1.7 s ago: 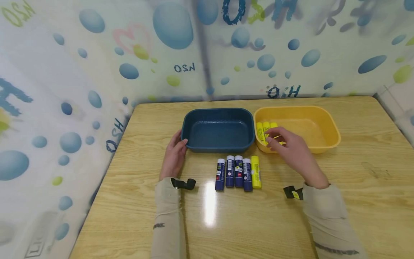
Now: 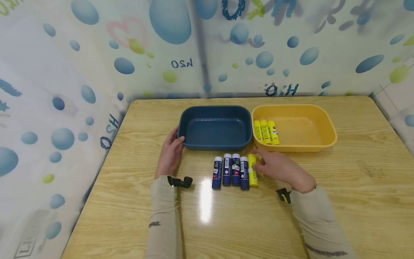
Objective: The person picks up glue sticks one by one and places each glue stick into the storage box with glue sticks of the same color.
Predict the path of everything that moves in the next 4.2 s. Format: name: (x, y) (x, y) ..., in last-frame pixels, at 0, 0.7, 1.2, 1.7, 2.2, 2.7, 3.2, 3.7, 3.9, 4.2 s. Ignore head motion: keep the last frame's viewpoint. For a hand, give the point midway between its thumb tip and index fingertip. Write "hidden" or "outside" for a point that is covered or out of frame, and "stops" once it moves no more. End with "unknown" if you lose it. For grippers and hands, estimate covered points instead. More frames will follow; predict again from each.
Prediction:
yellow glue stick: (253, 171) (252, 171) (257, 174) (258, 175) (264, 177) (264, 171) (277, 153) (289, 136) (292, 131) (294, 126)
right hand: (249, 160) (246, 163) (250, 163) (251, 165) (252, 167) (253, 160) (269, 141) (283, 126) (286, 121) (286, 117)

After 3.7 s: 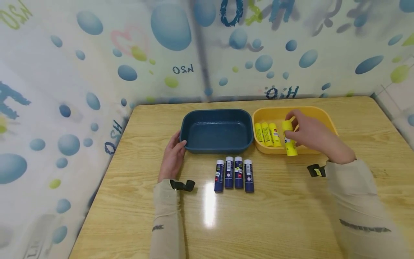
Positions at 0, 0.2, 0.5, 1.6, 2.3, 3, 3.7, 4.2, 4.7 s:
yellow glue stick: (289, 138) (292, 133) (294, 128) (285, 131) (282, 136) stops
right hand: (283, 128) (285, 123) (286, 119) (278, 122) (274, 127) (274, 128) (278, 127) (282, 121) (286, 122)

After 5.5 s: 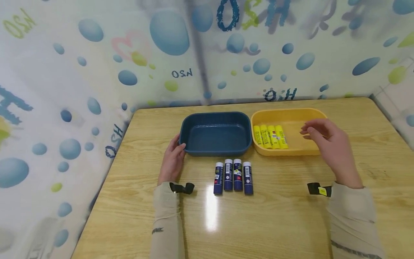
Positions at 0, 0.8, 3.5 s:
left hand: (179, 139) (179, 138) (215, 158)
right hand: (303, 126) (341, 124) (324, 133)

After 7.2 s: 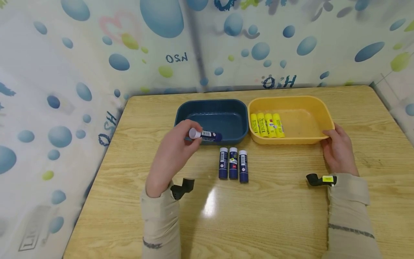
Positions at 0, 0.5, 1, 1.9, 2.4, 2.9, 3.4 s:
dark blue glue stick with white end: (206, 135) (189, 120) (193, 120) (191, 115) (192, 118) (193, 121) (191, 123)
left hand: (197, 136) (183, 122) (185, 120) (183, 112) (186, 127) (187, 131) (189, 131)

